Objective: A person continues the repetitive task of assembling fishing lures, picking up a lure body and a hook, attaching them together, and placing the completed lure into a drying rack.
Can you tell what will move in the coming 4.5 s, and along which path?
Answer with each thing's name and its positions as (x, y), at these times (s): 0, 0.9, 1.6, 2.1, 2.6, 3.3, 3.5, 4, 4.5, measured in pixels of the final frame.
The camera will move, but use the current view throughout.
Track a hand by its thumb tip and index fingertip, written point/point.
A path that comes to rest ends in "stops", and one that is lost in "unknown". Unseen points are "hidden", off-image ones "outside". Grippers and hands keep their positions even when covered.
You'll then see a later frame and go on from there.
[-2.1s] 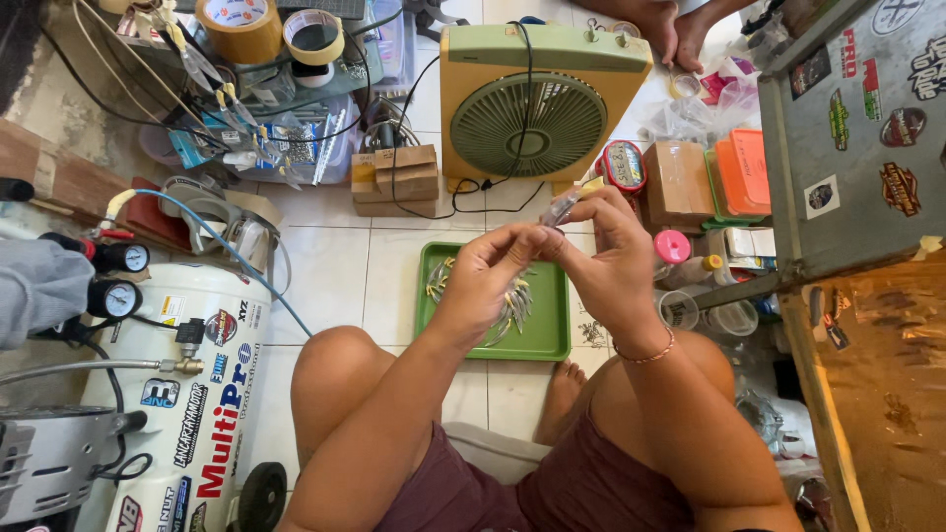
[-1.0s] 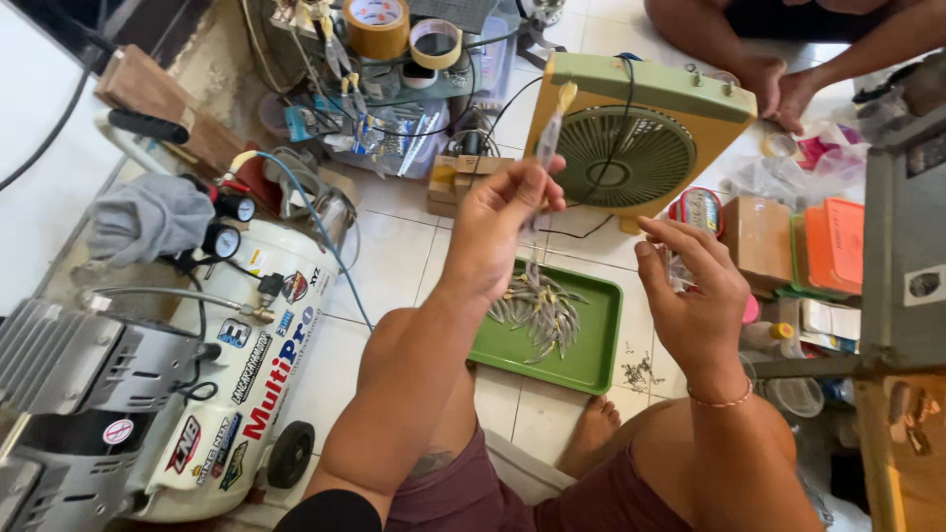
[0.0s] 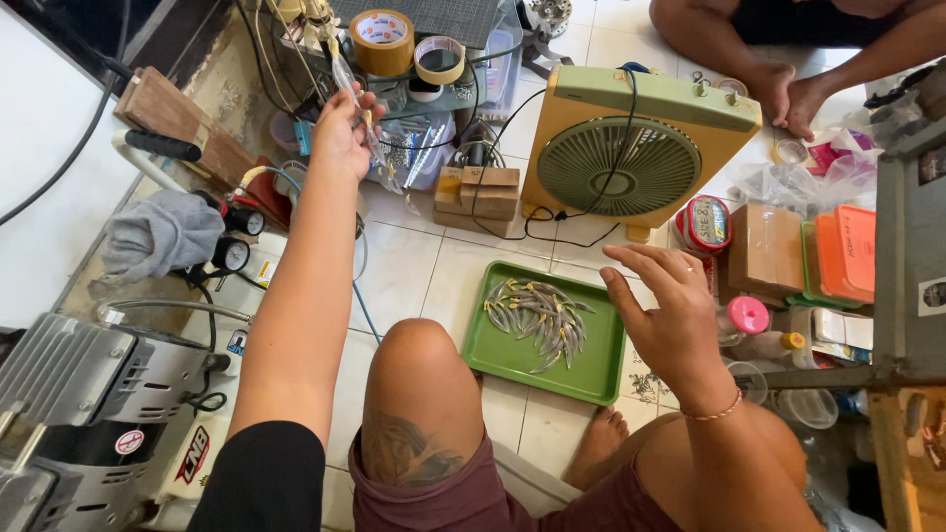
translucent gray lure with yellow taped tip: (346, 80) (363, 94) hidden hidden hidden hidden hidden hidden hidden
translucent gray lure with yellow taped tip: hidden hidden hidden hidden (591, 253) (580, 274) (589, 256) (590, 262) (594, 252)
left hand: (349, 95)/(356, 86) (422, 100)/(427, 98) (598, 264)/(601, 257) (601, 256)/(604, 250) (600, 258)/(587, 250) (579, 257)/(601, 265) (591, 243)/(602, 261) (587, 253)/(604, 263) (595, 238)/(606, 240)
right hand: (608, 273)/(608, 251) (650, 278)/(635, 273) (586, 316)/(589, 318) (547, 360)/(562, 371) (593, 259)/(597, 267) (639, 363)/(649, 358) (639, 362)/(645, 359) (644, 361)/(646, 365) (694, 207)/(696, 197)

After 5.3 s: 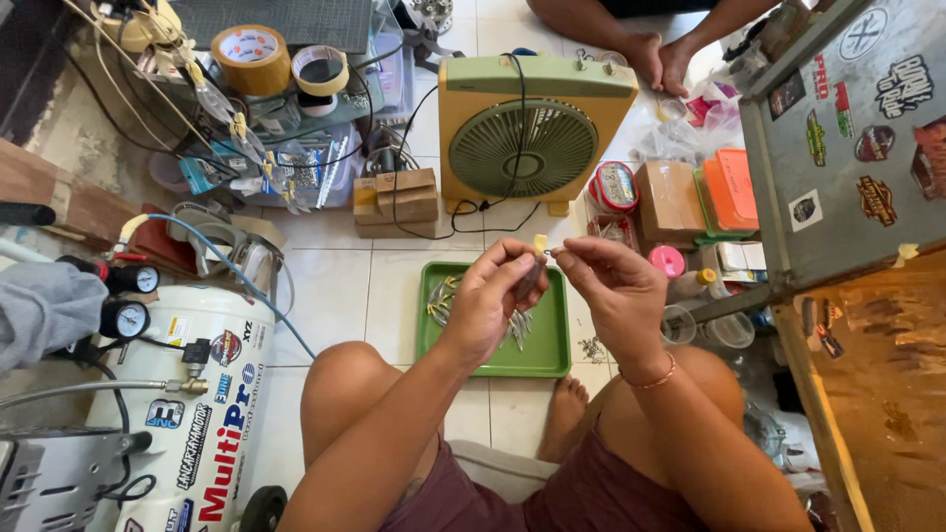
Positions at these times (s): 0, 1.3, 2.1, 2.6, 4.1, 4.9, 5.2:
translucent gray lure with yellow taped tip: (531, 270) (543, 268) (544, 266) (549, 265) (623, 232) hidden hidden
left hand: (526, 259)/(538, 255) (544, 259)/(550, 262) (547, 258)/(544, 267) (551, 262)/(546, 273) (515, 224)/(522, 224) (505, 312)/(492, 311) (506, 313)/(496, 307)
right hand: (561, 260)/(570, 243) (563, 255)/(566, 255) (568, 250)/(565, 247) (568, 254)/(581, 244) (643, 221)/(639, 214) (594, 238)/(588, 230) (581, 240)/(576, 235)

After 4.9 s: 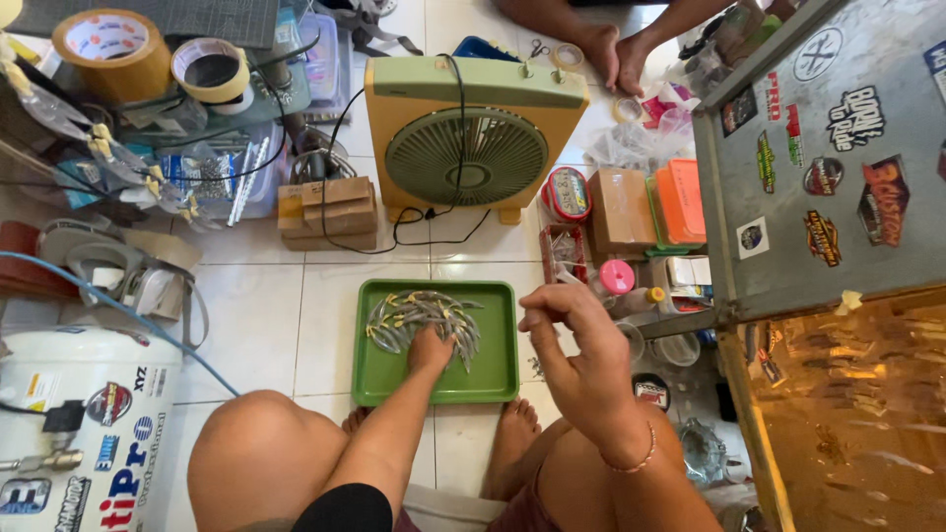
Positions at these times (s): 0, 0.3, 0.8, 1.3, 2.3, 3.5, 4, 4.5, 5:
translucent gray lure with yellow taped tip: hidden hidden (449, 318) (501, 231) (453, 328) (487, 378) (483, 374) (467, 375) (467, 350)
left hand: (454, 336)/(440, 333) (455, 336)/(444, 329) (464, 315)/(453, 319) (491, 228)/(507, 209) (438, 317)/(474, 324) (492, 349)/(515, 384) (488, 341)/(510, 370) (477, 333)/(502, 358) (468, 327)/(486, 341)
right hand: (532, 312)/(525, 304) (516, 316)/(510, 310) (533, 296)/(523, 287) (570, 282)/(567, 265) (519, 315)/(509, 294) (533, 312)/(502, 327) (538, 313)/(504, 316) (506, 323)/(496, 320) (519, 300)/(501, 296)

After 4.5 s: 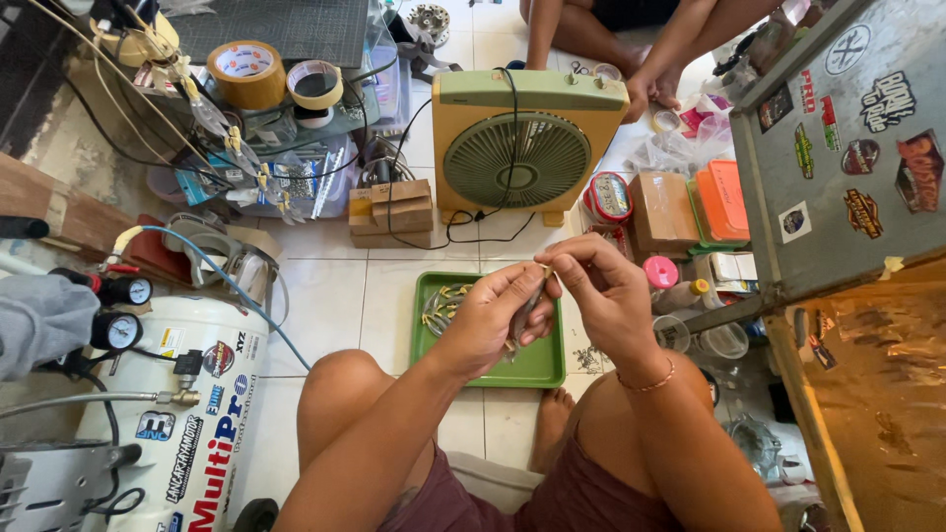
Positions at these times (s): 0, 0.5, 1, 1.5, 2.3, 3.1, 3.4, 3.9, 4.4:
translucent gray lure with yellow taped tip: (528, 303) (528, 280) (506, 256) (493, 258) (474, 260) (482, 243) (486, 246) (504, 253) (523, 267)
small metal hook: hidden hidden hidden hidden hidden hidden hidden (602, 335) (552, 248)
left hand: (536, 268)/(557, 289) (529, 260)/(544, 274) (502, 255)/(522, 254) (494, 253)/(504, 254) (462, 246)/(480, 247) (483, 244)/(483, 239) (487, 246)/(486, 240) (501, 245)/(514, 246) (516, 268)/(526, 258)
right hand: (561, 258)/(552, 257) (571, 241)/(555, 240) (592, 236)/(582, 232) (685, 229)/(675, 224) (595, 366)/(592, 364) (604, 360)/(602, 357) (592, 359)/(593, 357) (603, 328)/(606, 325) (560, 254)/(561, 242)

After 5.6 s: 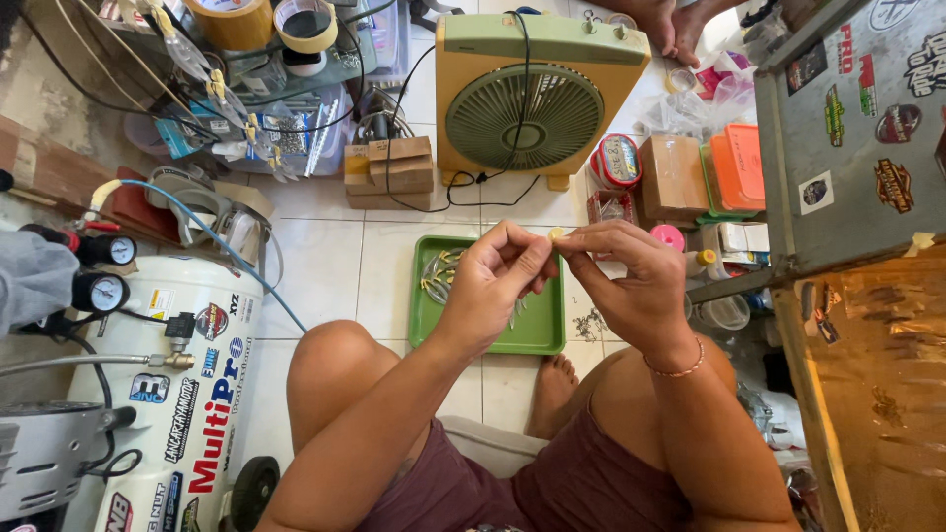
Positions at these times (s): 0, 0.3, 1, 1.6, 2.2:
translucent gray lure with yellow taped tip: (548, 245) (551, 246) (548, 244) (614, 221) (616, 207)
left hand: (545, 242)/(544, 253) (549, 245)/(544, 253) (548, 242)/(545, 246) (509, 219)/(504, 219) (466, 310)/(466, 304)
right hand: (563, 244)/(563, 250) (564, 248)/(562, 252) (571, 234)/(569, 228) (643, 202)/(643, 198) (642, 194)/(642, 191)

